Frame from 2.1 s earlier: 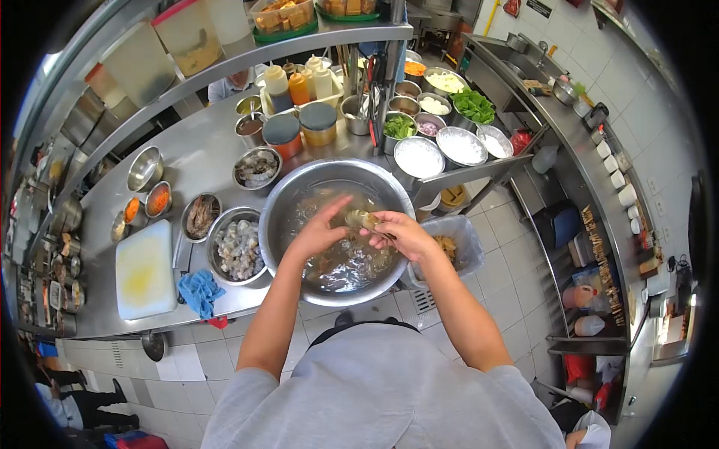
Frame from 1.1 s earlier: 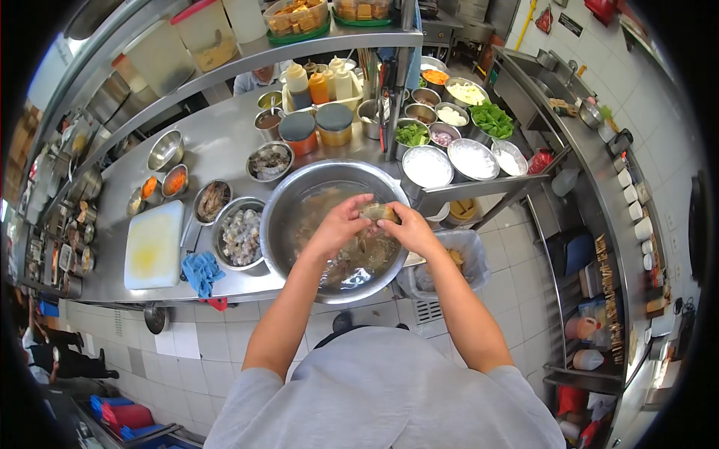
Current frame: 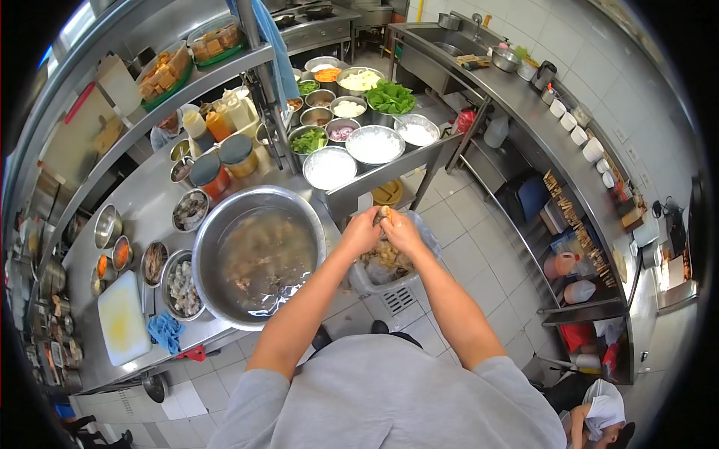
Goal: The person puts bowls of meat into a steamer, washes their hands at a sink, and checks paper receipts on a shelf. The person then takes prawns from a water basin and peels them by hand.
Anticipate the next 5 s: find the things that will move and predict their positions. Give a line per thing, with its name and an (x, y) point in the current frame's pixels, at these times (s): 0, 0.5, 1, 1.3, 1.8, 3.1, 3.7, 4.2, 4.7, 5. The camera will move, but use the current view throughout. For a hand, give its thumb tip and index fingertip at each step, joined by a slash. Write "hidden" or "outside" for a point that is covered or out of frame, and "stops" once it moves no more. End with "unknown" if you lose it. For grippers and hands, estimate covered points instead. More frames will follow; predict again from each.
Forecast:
raw prawn: (382, 213) (380, 218) (379, 223) (366, 206) (374, 210) (174, 291) hidden hidden hidden hidden
left hand: (380, 222)/(380, 206) (377, 227)/(383, 215) (378, 240)/(381, 239) (375, 219)/(378, 212) (366, 214)/(368, 203) (180, 292)/(170, 284) (253, 242)/(249, 228) (263, 246)/(261, 240) (256, 236)/(251, 232) (252, 234)/(246, 209)
right hand: (384, 218)/(384, 216) (385, 212)/(382, 212) (403, 195)/(400, 197) (402, 202)/(402, 192) (387, 218)/(382, 219) (365, 215)/(372, 196) (281, 277)/(279, 269) (288, 255)/(290, 255) (262, 235)/(264, 229) (267, 230)/(270, 229)

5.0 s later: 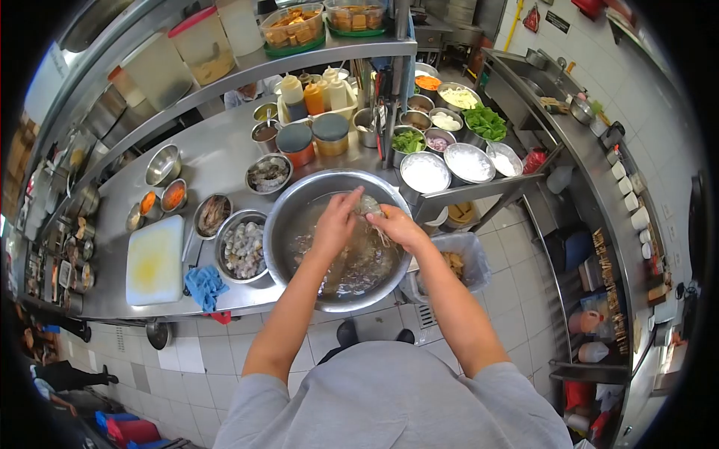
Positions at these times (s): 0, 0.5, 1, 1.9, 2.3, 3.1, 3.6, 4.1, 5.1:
raw prawn: (368, 207) (439, 211) (471, 223) (465, 229) (467, 226) (466, 241) (459, 218) stops
left hand: (354, 215)/(358, 189) (434, 221)/(435, 203) (469, 230)/(473, 217) (465, 237)/(470, 216) (463, 231)/(461, 216) (464, 229)/(464, 231) (465, 223)/(465, 222) (458, 224)/(462, 222) (460, 226)/(459, 227)
right hand: (370, 215)/(369, 215) (438, 216)/(435, 213) (472, 227)/(467, 226) (477, 228)/(480, 221) (469, 234)/(468, 218) (472, 224)/(469, 224) (467, 228)/(468, 224) (460, 233)/(457, 231) (469, 226)/(467, 218)

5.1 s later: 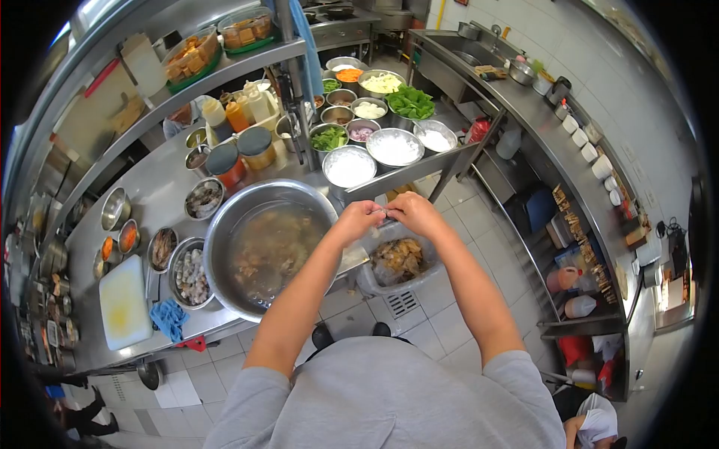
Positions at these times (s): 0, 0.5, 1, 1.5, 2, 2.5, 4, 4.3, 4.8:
raw prawn: (384, 210) (358, 220) (189, 201) (195, 193) hidden hidden hidden hidden hidden
left hand: (383, 215)/(384, 216) (346, 227)/(346, 219) (190, 200)/(187, 199) (204, 203)/(200, 197) (297, 253)/(291, 245) (272, 239)/(272, 235) (395, 213)/(398, 204) stops
right hand: (392, 213)/(389, 205) (366, 213)/(363, 219) (389, 241)/(391, 235) (395, 255)/(394, 252) (349, 235)/(348, 241) (334, 234)/(333, 233) (399, 209)/(399, 209) (399, 212)/(400, 211) (402, 208)/(399, 205)

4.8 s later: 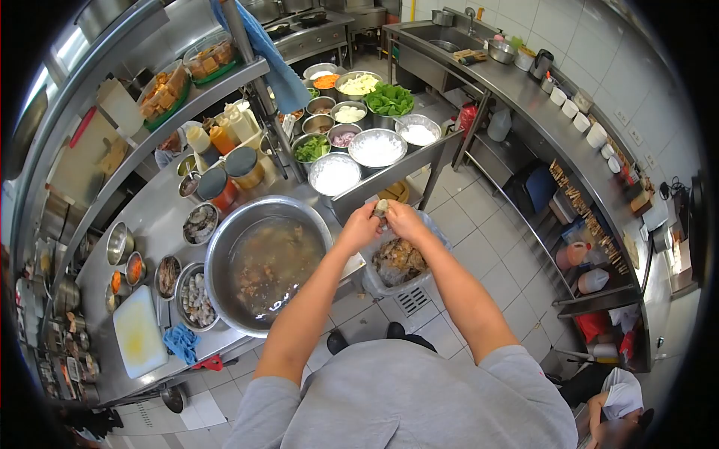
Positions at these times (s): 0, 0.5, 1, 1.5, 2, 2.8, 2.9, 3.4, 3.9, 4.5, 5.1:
raw prawn: (381, 209) (388, 206) (380, 224) (374, 226) (380, 227) (377, 215) (376, 215) (372, 208) (360, 211) (356, 232) (235, 232)
left hand: (379, 219)/(384, 205) (384, 218)/(376, 187) (375, 225)/(375, 229) (373, 225)/(374, 231) (374, 220)/(374, 214) (376, 214)/(380, 216) (377, 215)/(381, 215) (374, 215)/(376, 212) (364, 217)/(363, 210) (359, 236)/(360, 239) (237, 232)/(239, 224)
right hand: (387, 209)/(385, 207) (400, 202)/(397, 192) (390, 228)/(383, 214) (380, 222)/(381, 224) (384, 220)/(384, 220) (386, 219)/(385, 214) (385, 222)/(383, 218) (381, 223)/(382, 221) (400, 224)/(395, 207) (368, 231)/(366, 229) (359, 231)/(356, 228)

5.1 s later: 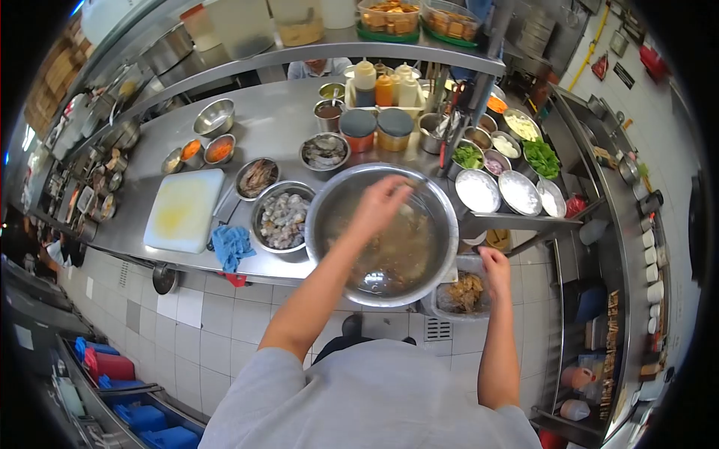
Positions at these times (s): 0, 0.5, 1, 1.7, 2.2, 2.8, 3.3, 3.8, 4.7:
raw prawn: (409, 192) (316, 143) (328, 146) hidden hidden hidden hidden hidden hidden
raw prawn: hidden hidden hidden hidden (430, 238) (499, 241) (511, 250) stops
left hand: (406, 192)/(408, 185) (310, 143)/(307, 136) (358, 162)/(360, 155) (396, 228)/(398, 215) (447, 230)/(448, 221) (492, 247)/(507, 237) (506, 257)/(512, 246) (508, 257)/(513, 249) (508, 256)/(506, 248)
right hand: (482, 255)/(479, 250) (472, 274)/(480, 263) (479, 275)/(485, 268) (479, 278)/(478, 271) (447, 247)/(448, 225) (498, 250)/(496, 248) (511, 255)/(507, 254) (513, 253)/(508, 256) (518, 258)/(513, 262)

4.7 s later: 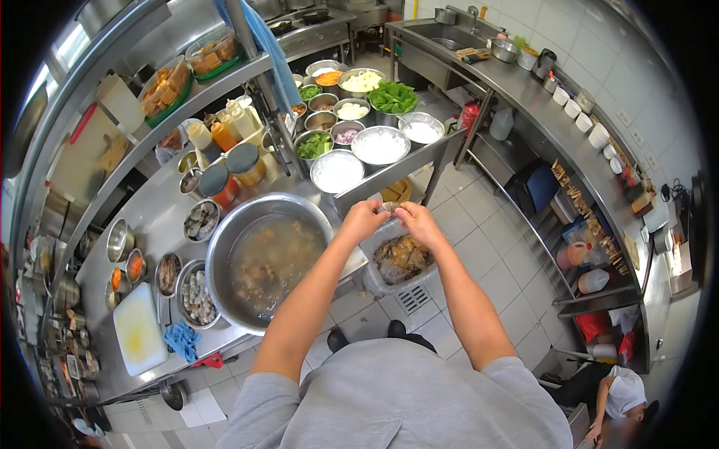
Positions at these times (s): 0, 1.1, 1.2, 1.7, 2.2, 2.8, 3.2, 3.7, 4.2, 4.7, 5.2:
raw prawn: (389, 208) (381, 218) (377, 216) (239, 217) (192, 282) hidden hidden hidden hidden hidden hidden
raw prawn: hidden hidden hidden hidden hidden hidden (258, 245) (307, 213) (379, 203) (399, 205) (399, 208)
left hand: (387, 214)/(382, 208) (377, 219)/(377, 213) (372, 216)/(373, 211) (239, 216)/(237, 208) (190, 278)/(188, 274) (257, 262)/(253, 253) (259, 258)/(261, 255) (309, 223)/(316, 217) (368, 210)/(361, 182) (389, 212)/(400, 196) (397, 214)/(395, 198)
right hand: (397, 211)/(398, 216) (383, 213)/(383, 213) (387, 211)/(389, 213) (404, 243)/(407, 229) (395, 251)/(399, 239) (346, 243)/(343, 227) (355, 245)/(352, 231) (316, 229)/(315, 220) (386, 207)/(385, 206) (394, 209)/(403, 213) (395, 212)/(402, 214)

